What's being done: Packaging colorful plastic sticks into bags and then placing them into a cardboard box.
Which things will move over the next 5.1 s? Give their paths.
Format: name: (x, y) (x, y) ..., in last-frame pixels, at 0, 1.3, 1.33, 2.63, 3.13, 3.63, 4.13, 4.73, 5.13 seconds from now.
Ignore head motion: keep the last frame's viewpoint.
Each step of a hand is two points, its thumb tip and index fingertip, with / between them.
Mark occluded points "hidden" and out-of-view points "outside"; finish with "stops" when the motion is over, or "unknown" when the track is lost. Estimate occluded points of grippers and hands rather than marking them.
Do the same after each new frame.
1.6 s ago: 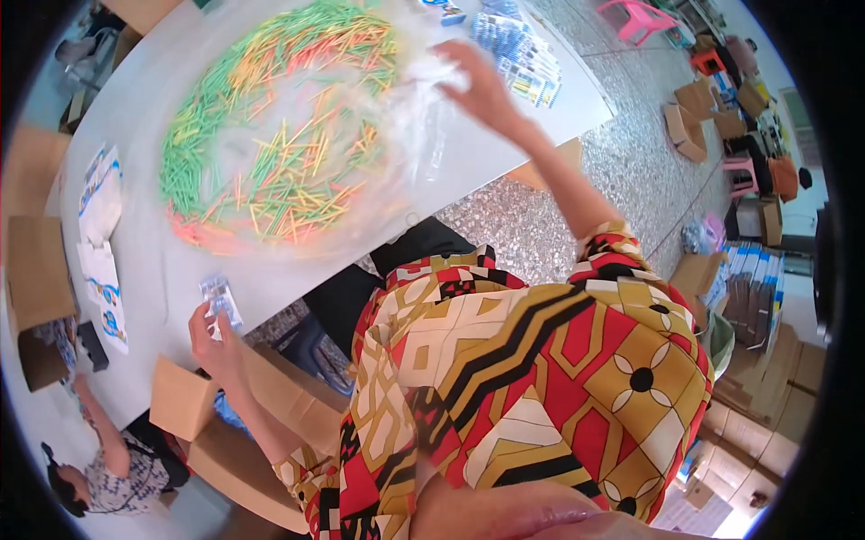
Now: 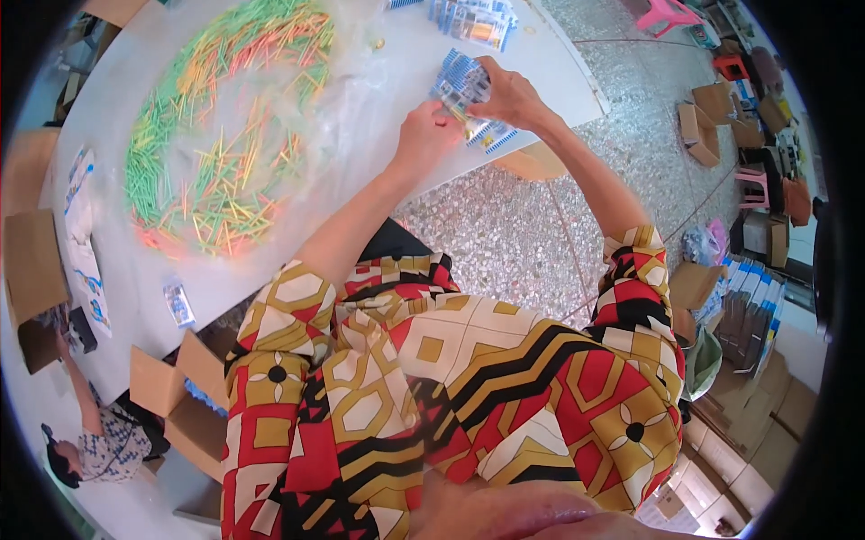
stack of filled blue-and-white packets: (470, 100) (410, 131) (409, 132) (170, 415) (227, 430) (225, 399) (232, 394) stops
left hand: (460, 131)/(445, 111) (440, 168)/(400, 101) (436, 167)/(399, 104) (191, 357)/(153, 359) (238, 409)/(224, 402) (236, 375)/(221, 371) (213, 398)/(215, 383) (193, 394)/(195, 367) (192, 398)/(187, 368)
right hand: (470, 115)/(475, 67) (420, 164)/(420, 107) (419, 167)/(419, 108) (201, 350)/(152, 330) (201, 305)/(181, 309) (232, 288)/(217, 287) (235, 278)/(222, 278) (237, 274)/(225, 277) (243, 254)/(233, 254)

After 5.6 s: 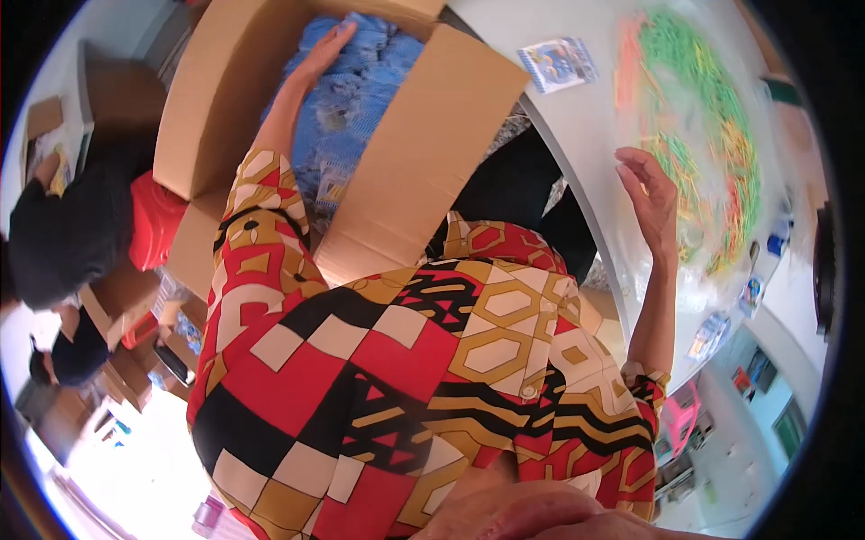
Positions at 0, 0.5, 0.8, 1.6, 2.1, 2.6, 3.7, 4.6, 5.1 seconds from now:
stack of filled blue-and-white packets: (710, 335) (710, 335) (710, 335) (709, 327) (686, 325) (673, 335) (693, 341) (684, 335) (687, 332)
left hand: (329, 30)/(343, 16) (497, 18)/(497, 19) (347, 10)/(355, 12) (479, 11)/(467, 3) (662, 317)/(673, 309) (668, 338)/(673, 329) (683, 344)/(701, 314) (671, 354)/(706, 322) (671, 357)/(704, 326)
right hand: (623, 172)/(620, 156) (710, 279)/(725, 275) (725, 337)/(738, 348) (729, 321)/(728, 322) (712, 321)/(718, 324) (697, 335)/(694, 337) (681, 345)/(705, 342) (667, 345)/(698, 341) (665, 334)/(696, 337)

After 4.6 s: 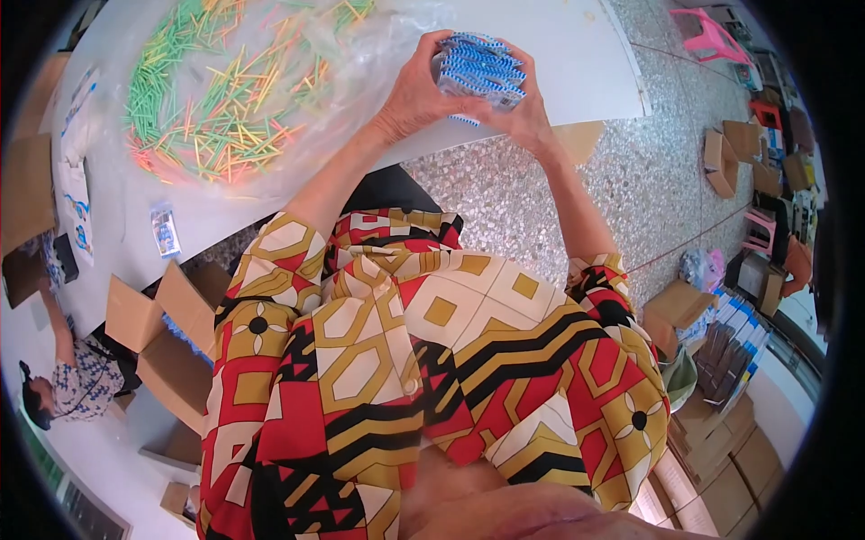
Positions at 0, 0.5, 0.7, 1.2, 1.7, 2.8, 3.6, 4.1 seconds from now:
stack of filled blue-and-white packets: (478, 72) (479, 64) (500, 61) (465, 74) (464, 80) (212, 116) (219, 343) (217, 329)
left hand: (482, 111)/(456, 35) (489, 110)/(462, 39) (505, 104)/(481, 21) (472, 116)/(449, 49) (468, 123)/(444, 58) (228, 168)/(179, 123) (236, 352)/(214, 342) (224, 340)/(208, 337)
right hand: (468, 114)/(495, 47) (458, 109)/(486, 50) (478, 104)/(499, 40) (452, 116)/(472, 50) (447, 122)/(465, 62) (294, 100)/(256, 53) (247, 124)/(232, 123) (264, 122)/(246, 126)

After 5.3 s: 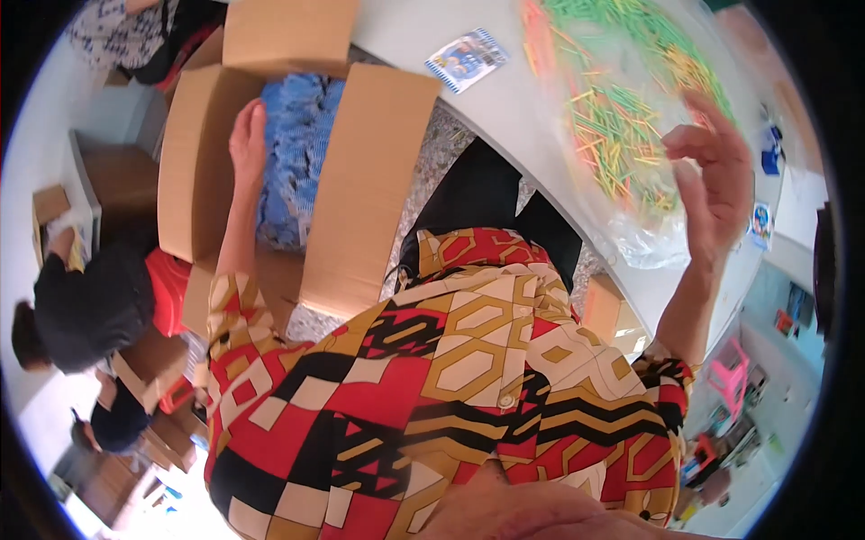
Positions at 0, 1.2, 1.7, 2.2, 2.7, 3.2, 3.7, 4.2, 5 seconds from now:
bunch of empty blue-and-white bags: (466, 59) (444, 69) (469, 53) (522, 107) (551, 107) (539, 119) (529, 100) (542, 123) (534, 100)
left hand: (259, 109)/(259, 101) (447, 76)/(424, 52) (486, 62)/(476, 42) (544, 82)/(557, 76) (566, 105)/(574, 82) (560, 91)/(575, 107) (545, 86)/(560, 96) (551, 110)/(558, 110) (522, 79)/(539, 85)
right hand: (678, 168)/(699, 111) (573, 201)/(571, 184) (572, 144)/(575, 116) (549, 126)/(535, 105) (545, 124)/(543, 120) (544, 137)/(530, 154) (558, 129)/(555, 127) (555, 118)/(550, 108) (554, 94)/(560, 85)

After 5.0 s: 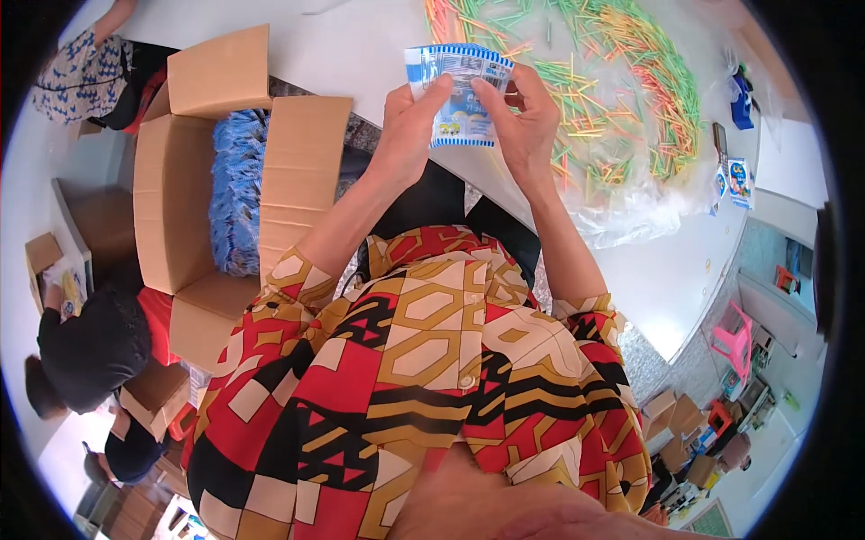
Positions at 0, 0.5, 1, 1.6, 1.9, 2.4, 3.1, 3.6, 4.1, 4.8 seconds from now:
bunch of empty blue-and-white bags: (461, 93) (466, 93) (475, 94) (503, 96) (501, 101) (503, 128) (510, 150) (504, 148) (499, 139) (495, 141)
thin stack of empty blue-and-white bags: hidden hidden (423, 84) (346, 48) (383, 55) stops
left hand: (442, 78)/(462, 79) (440, 75)/(463, 78) (435, 71)/(458, 77) (337, 31)/(337, 29) (379, 32)/(347, 9) (507, 118)/(525, 114) (528, 154)/(543, 151) (519, 146)/(540, 148) (514, 124)/(536, 131) (499, 130)/(504, 117)
right hand: (477, 86)/(484, 75) (490, 85)/(493, 79) (505, 85)/(503, 75) (525, 87)/(520, 73) (523, 93)/(520, 80) (530, 115)/(530, 89) (530, 133)/(520, 126) (528, 125)/(512, 122) (538, 117)/(529, 107) (535, 122)/(526, 121)

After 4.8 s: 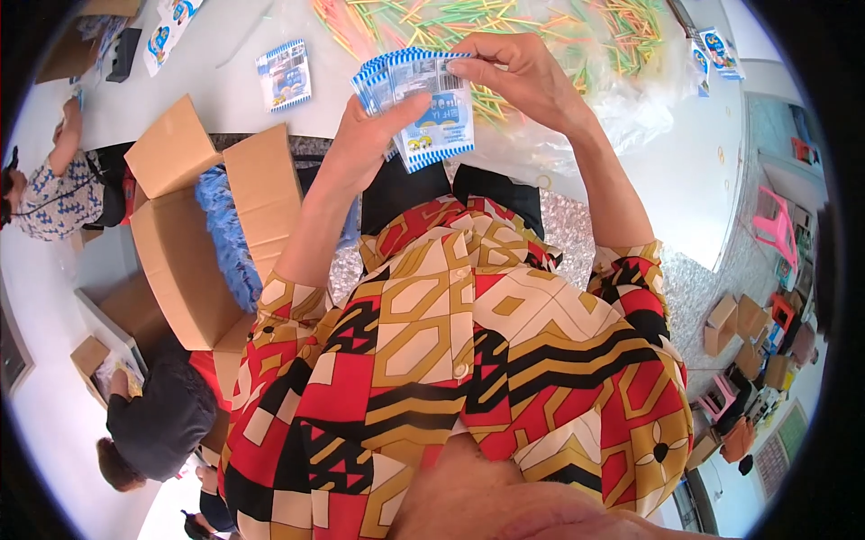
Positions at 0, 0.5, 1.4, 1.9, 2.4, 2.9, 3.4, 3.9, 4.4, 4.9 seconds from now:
bunch of empty blue-and-white bags: (423, 104) (426, 101) (414, 96) (427, 109) (429, 108) (430, 108) (433, 111) (439, 139) (449, 144) (441, 127)
left hand: (420, 92)/(424, 75) (431, 102)/(426, 80) (430, 105)/(422, 86) (446, 116)/(438, 96) (447, 118)/(441, 95) (442, 115)/(440, 101) (447, 120)/(441, 103) (454, 150)/(443, 133) (464, 150)/(463, 142) (451, 141)/(445, 132)
right hand: (454, 66)/(448, 69) (447, 72)/(441, 73) (468, 70)/(461, 30) (478, 86)/(460, 55) (471, 75)/(475, 49) (458, 103)/(460, 100) (484, 98)/(470, 80) (483, 123)/(485, 111) (491, 159)/(486, 147) (511, 60)/(502, 43)

